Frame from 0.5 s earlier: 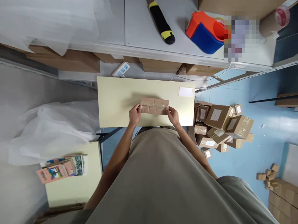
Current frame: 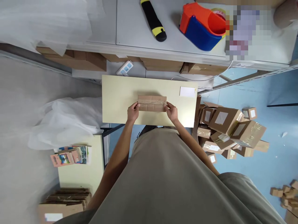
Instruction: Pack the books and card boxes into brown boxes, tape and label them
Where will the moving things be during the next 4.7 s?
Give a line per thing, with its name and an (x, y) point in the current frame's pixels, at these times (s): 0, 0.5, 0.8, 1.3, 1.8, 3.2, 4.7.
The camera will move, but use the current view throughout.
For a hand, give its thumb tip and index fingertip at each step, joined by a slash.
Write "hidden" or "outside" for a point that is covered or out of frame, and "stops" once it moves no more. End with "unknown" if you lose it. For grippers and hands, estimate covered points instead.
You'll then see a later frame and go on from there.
small brown cardboard box: (152, 104) (161, 103) (167, 101) (166, 102) stops
white label: (188, 91) (188, 91) (188, 91) (188, 91) (188, 91) (185, 92) (178, 90)
left hand: (140, 102)/(140, 103) (150, 103)/(149, 104) (154, 104)/(153, 103) (154, 111)/(152, 111) (151, 113)/(151, 110) (181, 96)/(177, 89) (175, 85)/(173, 89)
right hand: (164, 104)/(163, 102) (172, 102)/(173, 101) (178, 104)/(179, 102) (177, 108)/(175, 105) (173, 113)/(172, 111) (190, 95)/(190, 95) (182, 88)/(181, 93)

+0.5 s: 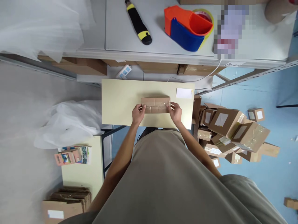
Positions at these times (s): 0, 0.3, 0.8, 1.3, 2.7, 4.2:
small brown cardboard box: (156, 105) (161, 102) stops
white label: (184, 93) (184, 93) (184, 93) (184, 93) (182, 93) (174, 92)
left hand: (145, 105)/(144, 106) (149, 106)/(148, 105) (150, 113)/(148, 112) (148, 115)/(147, 111) (178, 97)/(174, 90) (170, 86)/(169, 91)
right hand: (166, 104)/(168, 102) (172, 106)/(175, 104) (172, 110)/(171, 107) (170, 115)/(169, 113) (188, 97)/(187, 96) (178, 89)/(177, 94)

